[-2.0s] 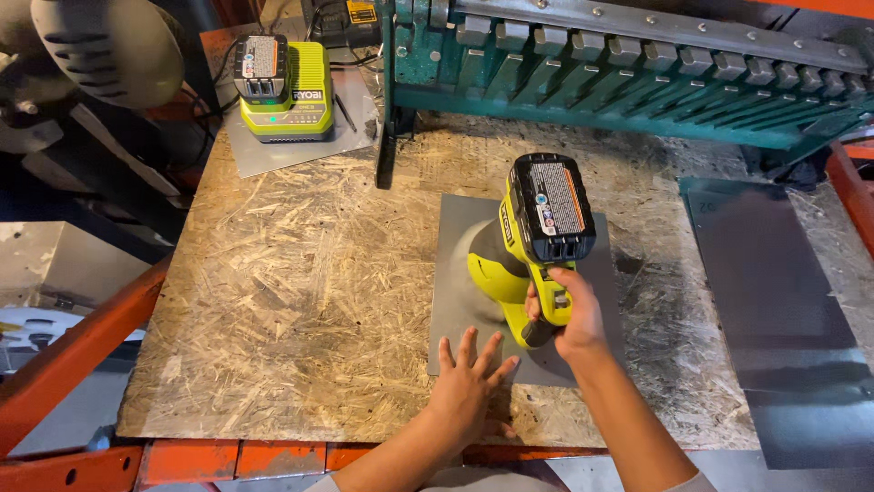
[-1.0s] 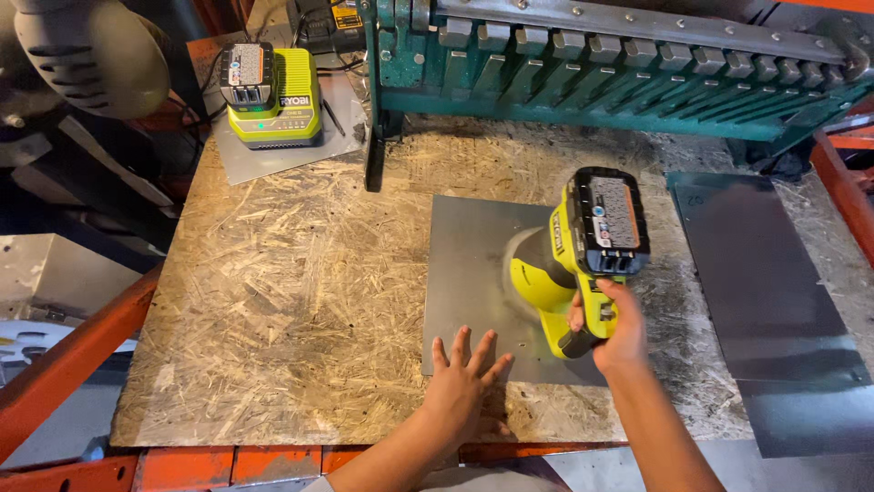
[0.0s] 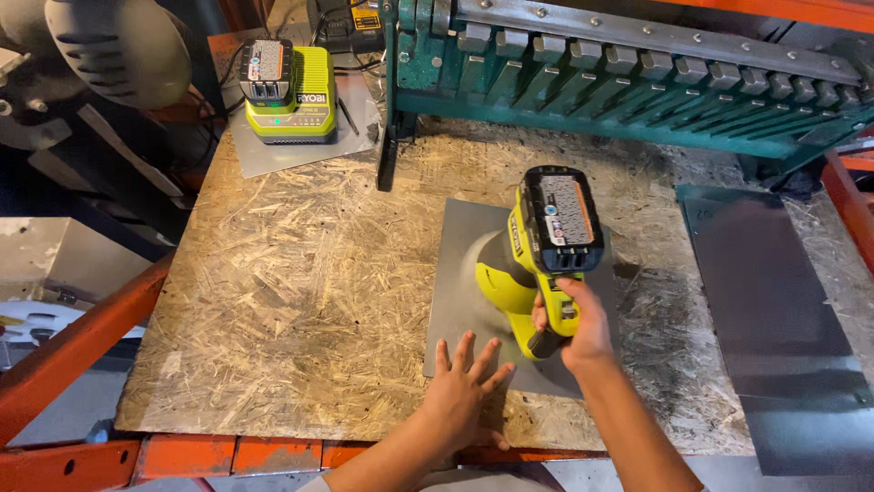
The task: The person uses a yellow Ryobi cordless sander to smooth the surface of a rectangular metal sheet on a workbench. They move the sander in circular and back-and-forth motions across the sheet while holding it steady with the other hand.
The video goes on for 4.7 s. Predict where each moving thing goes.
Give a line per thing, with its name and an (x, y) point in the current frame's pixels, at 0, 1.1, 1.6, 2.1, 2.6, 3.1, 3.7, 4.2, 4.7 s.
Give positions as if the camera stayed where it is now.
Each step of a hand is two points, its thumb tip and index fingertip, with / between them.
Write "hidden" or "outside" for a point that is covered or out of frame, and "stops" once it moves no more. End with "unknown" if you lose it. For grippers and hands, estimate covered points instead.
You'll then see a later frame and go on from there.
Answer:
yellow Ryobi cordless sander: (541, 257) (519, 223) (519, 222) (512, 220) (514, 218) (515, 217) (516, 216) (514, 219) (508, 216)
left hand: (508, 451)/(514, 367) (511, 460)/(516, 370) (513, 462)/(517, 371) stops
right hand: (564, 282)/(544, 299) (534, 236)/(525, 247) (534, 235)/(524, 246) (525, 230)/(515, 244) (528, 227)/(516, 244) (530, 226)/(518, 241) (529, 224)/(520, 237) (527, 228)/(517, 241) (521, 226)/(507, 249)

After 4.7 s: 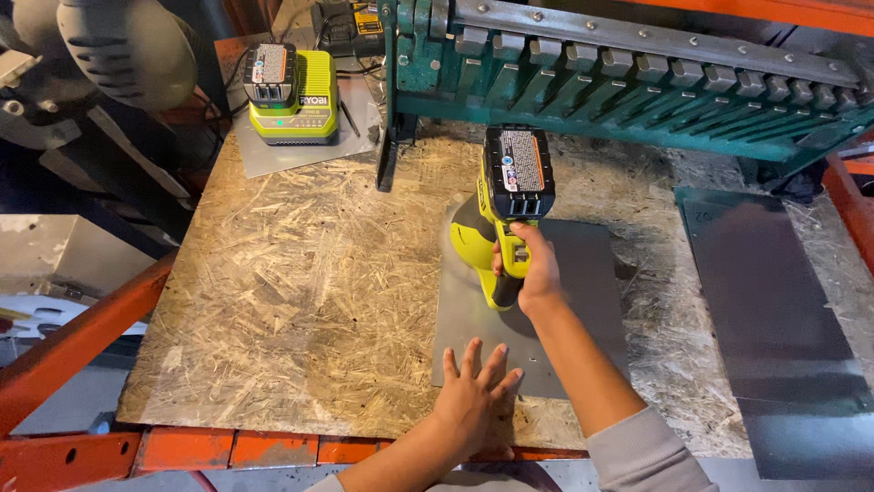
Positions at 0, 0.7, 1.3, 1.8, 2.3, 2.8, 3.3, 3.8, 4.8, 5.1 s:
yellow Ryobi cordless sander: (503, 216) (513, 218) (516, 219) (513, 217) (507, 217) (503, 216) (513, 216) (526, 215) (535, 217) (543, 217)
left hand: (512, 462)/(521, 372) (495, 427)/(521, 372) (515, 459)/(523, 372) (518, 461)/(523, 373) (515, 462)/(523, 372) (513, 460)/(524, 372) (513, 460)/(524, 374) (510, 449)/(522, 373) stops
right hand: (516, 226)/(501, 248) (526, 230)/(515, 246) (528, 229)/(519, 243) (526, 226)/(514, 243) (520, 226)/(510, 242) (516, 226)/(504, 245) (525, 225)/(515, 238) (538, 223)/(527, 238) (547, 225)/(536, 236) (556, 227)/(546, 238)

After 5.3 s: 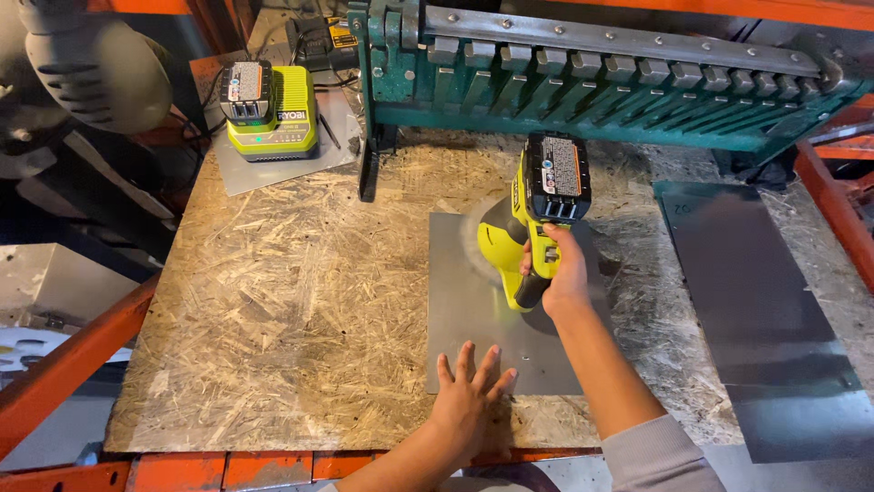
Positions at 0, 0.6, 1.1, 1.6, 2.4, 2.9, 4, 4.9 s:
yellow Ryobi cordless sander: (535, 220) (533, 224) (523, 225) (553, 224) (608, 231) (580, 229) (578, 231) (587, 230)
left hand: (503, 454)/(512, 373) (475, 444)/(512, 372) (482, 425)/(509, 373) (481, 427)/(510, 372) (515, 460)/(512, 367) (509, 455)/(510, 368) (513, 457)/(510, 367) (511, 463)/(510, 367)
right hand: (547, 227)/(535, 239) (545, 234)/(534, 245) (535, 233)/(523, 246) (566, 230)/(555, 244) (624, 236)/(607, 245) (595, 237)/(578, 251) (590, 237)/(578, 250) (601, 238)/(584, 253)

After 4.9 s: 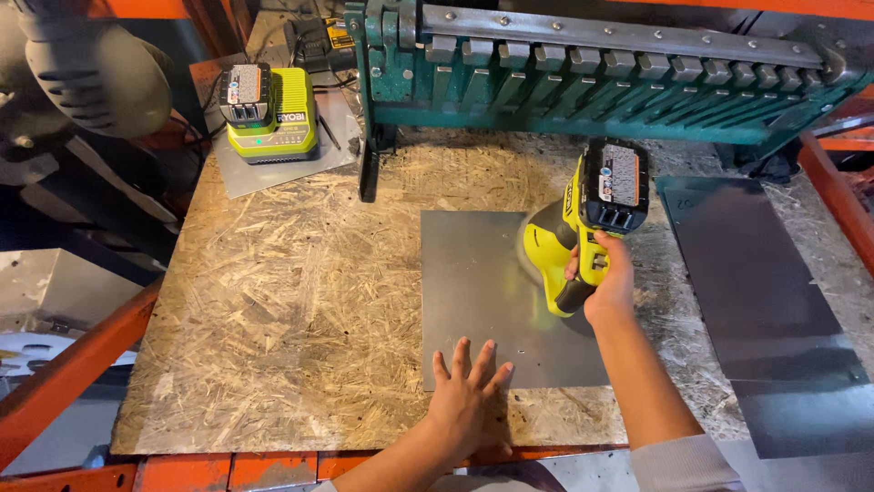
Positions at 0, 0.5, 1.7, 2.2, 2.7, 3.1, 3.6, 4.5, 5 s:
yellow Ryobi cordless sander: (586, 227) (590, 229) (604, 227) (596, 230) (583, 234) (579, 237) (555, 238) (525, 238) (500, 231)
left hand: (512, 461)/(510, 366) (510, 460)/(510, 366) (504, 454)/(507, 365) (481, 437)/(507, 365) (491, 440)/(506, 365) (495, 439)/(506, 363) (484, 424)/(508, 363) (491, 425)/(509, 363) (513, 429)/(511, 353)
right hand: (599, 235)/(582, 250) (604, 235)/(586, 252) (619, 232)/(603, 241) (610, 236)/(595, 250) (598, 241)/(584, 254) (595, 246)/(581, 258) (568, 250)/(557, 262) (541, 253)/(527, 266) (516, 244)/(506, 255)

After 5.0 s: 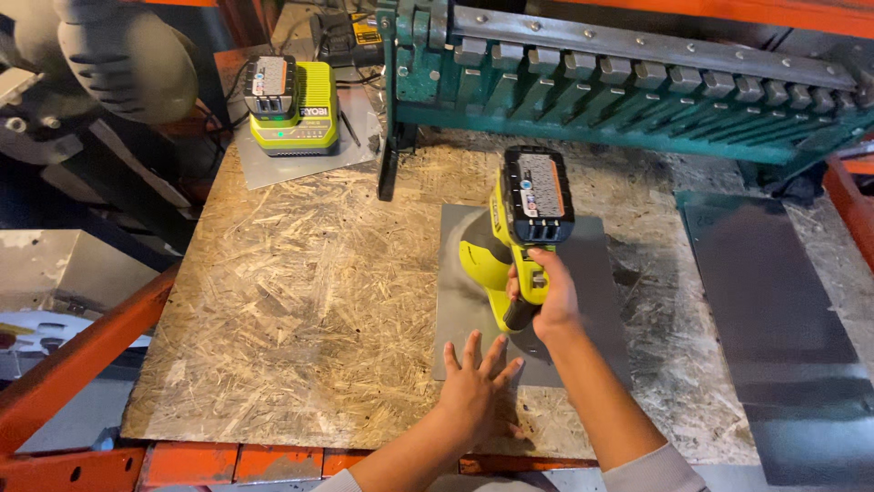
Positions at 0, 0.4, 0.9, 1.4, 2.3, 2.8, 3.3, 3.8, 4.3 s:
yellow Ryobi cordless sander: (518, 238) (511, 245) (545, 249) (557, 258) (589, 250) (594, 250) (605, 253) (579, 263) (582, 271)
left hand: (519, 437)/(520, 361) (522, 444)/(524, 358) (530, 442)/(528, 355) (542, 414)/(530, 353) (530, 391)/(522, 354) (510, 377)/(518, 346) (529, 368)/(528, 349) (532, 372)/(527, 348) (535, 382)/(526, 347)
right hand: (533, 252)/(523, 262) (532, 263)/(521, 279) (567, 263)/(553, 282) (580, 274)/(564, 294) (608, 263)/(593, 280) (611, 263)/(595, 279) (622, 263)/(599, 286) (597, 277)/(583, 292) (602, 286)/(588, 303)

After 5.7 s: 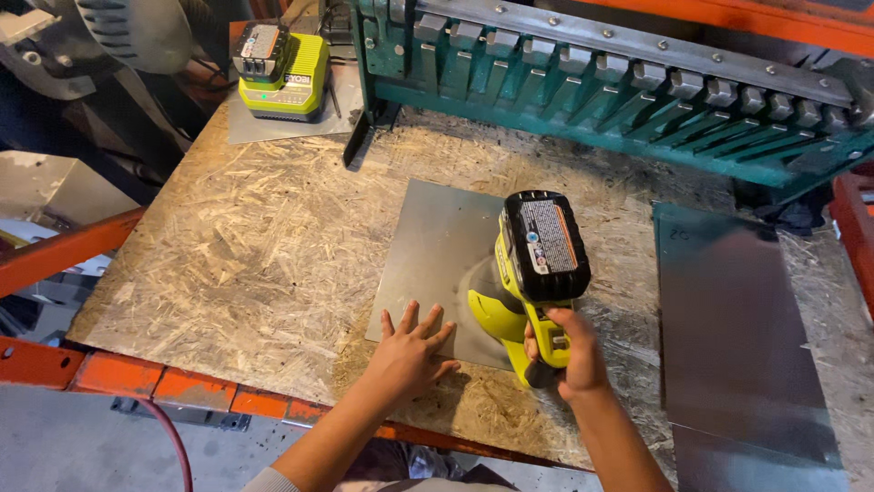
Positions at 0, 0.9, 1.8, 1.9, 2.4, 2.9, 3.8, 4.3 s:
yellow Ryobi cordless sander: (527, 287) (538, 252) (512, 236) (512, 240) (483, 223) (467, 207) (461, 225) (472, 204)
left hand: (456, 365)/(453, 326) (457, 371)/(452, 324) (458, 378)/(454, 326) (459, 381)/(454, 326) (457, 382)/(452, 327) (457, 384)/(452, 328) (455, 414)/(450, 348) (454, 415)/(450, 352)
right hand: (550, 309)/(528, 331) (555, 269)/(539, 281) (528, 250)/(513, 269) (529, 254)/(517, 269) (498, 234)/(486, 254) (480, 216)/(469, 236) (476, 239)/(464, 260) (482, 211)/(472, 226)

